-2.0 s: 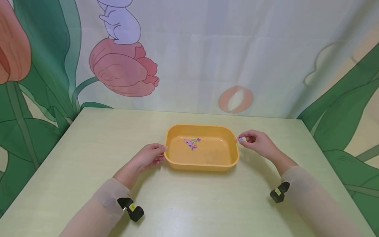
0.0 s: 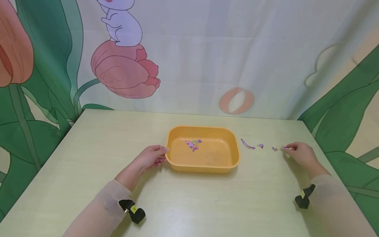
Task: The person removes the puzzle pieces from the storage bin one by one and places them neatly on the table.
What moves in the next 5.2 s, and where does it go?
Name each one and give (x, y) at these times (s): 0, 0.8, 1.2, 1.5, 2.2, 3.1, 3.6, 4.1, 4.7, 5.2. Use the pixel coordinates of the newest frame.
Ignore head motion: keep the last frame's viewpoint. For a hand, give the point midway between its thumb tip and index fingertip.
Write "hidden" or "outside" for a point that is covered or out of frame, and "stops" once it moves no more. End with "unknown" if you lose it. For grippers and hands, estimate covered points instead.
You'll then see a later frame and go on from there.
right hand: (277, 146) (280, 147) (281, 145) (279, 139) (233, 129) (203, 131) (199, 145) (194, 148) (192, 151) (192, 150)

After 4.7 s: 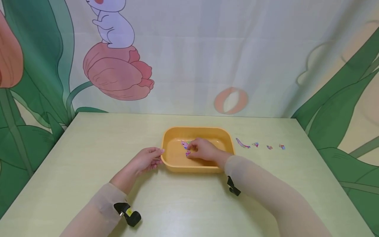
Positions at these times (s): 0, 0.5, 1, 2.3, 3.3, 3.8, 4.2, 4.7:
small magenta and purple puzzle piece: (188, 153) (188, 153) (189, 146) (222, 141) (240, 145) (244, 150) (247, 154) (246, 157)
right hand: (187, 151) (187, 151) (188, 144) (219, 140) (234, 144) (239, 148) (240, 151) (239, 154)

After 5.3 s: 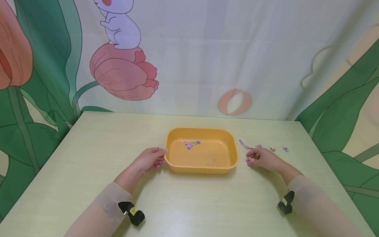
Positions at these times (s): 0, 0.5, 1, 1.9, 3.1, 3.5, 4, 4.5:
lilac triangular puzzle piece: (188, 145) (188, 145) (188, 145) (188, 145) (188, 148) (187, 152) (188, 153) (189, 147)
right hand: (242, 156) (242, 146) (231, 140) (201, 138) (190, 148) (187, 149) (186, 151) (188, 146)

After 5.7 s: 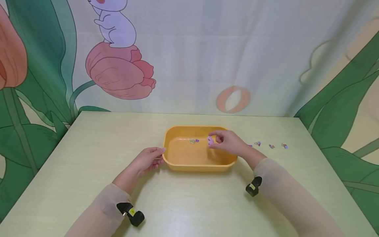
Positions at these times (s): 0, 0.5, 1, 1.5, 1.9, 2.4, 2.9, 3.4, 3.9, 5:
lilac triangular puzzle piece: (211, 141) (216, 141) (223, 140) (228, 143) (231, 143) (240, 145) (246, 148) (253, 151) (259, 155) (261, 158)
right hand: (207, 140) (212, 140) (219, 139) (223, 141) (226, 141) (234, 143) (239, 145) (246, 148) (252, 151) (253, 155)

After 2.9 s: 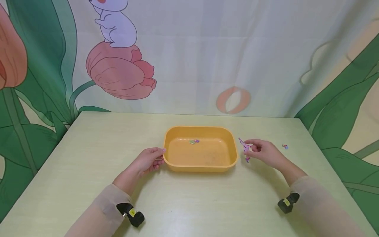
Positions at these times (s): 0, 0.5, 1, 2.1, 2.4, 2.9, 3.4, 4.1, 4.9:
lilac triangular puzzle piece: (246, 149) (253, 152) (260, 155) (262, 158) stops
right hand: (240, 146) (247, 148) (252, 151) (253, 155) (254, 155) (254, 154) (248, 147) (230, 137) (208, 132)

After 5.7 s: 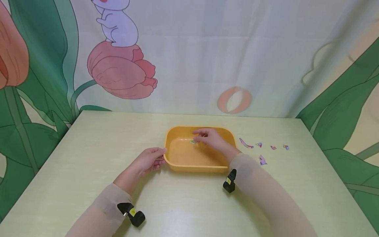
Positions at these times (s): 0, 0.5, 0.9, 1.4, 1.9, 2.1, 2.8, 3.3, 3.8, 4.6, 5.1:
small green puzzle piece: (194, 142) (194, 141) (194, 144) (193, 146) (192, 147) (192, 147) (192, 146) (191, 143) (192, 141) (210, 144) (219, 145)
right hand: (193, 134) (194, 139) (194, 143) (193, 145) (193, 146) (192, 147) (192, 145) (192, 143) (193, 141) (210, 144) (218, 145)

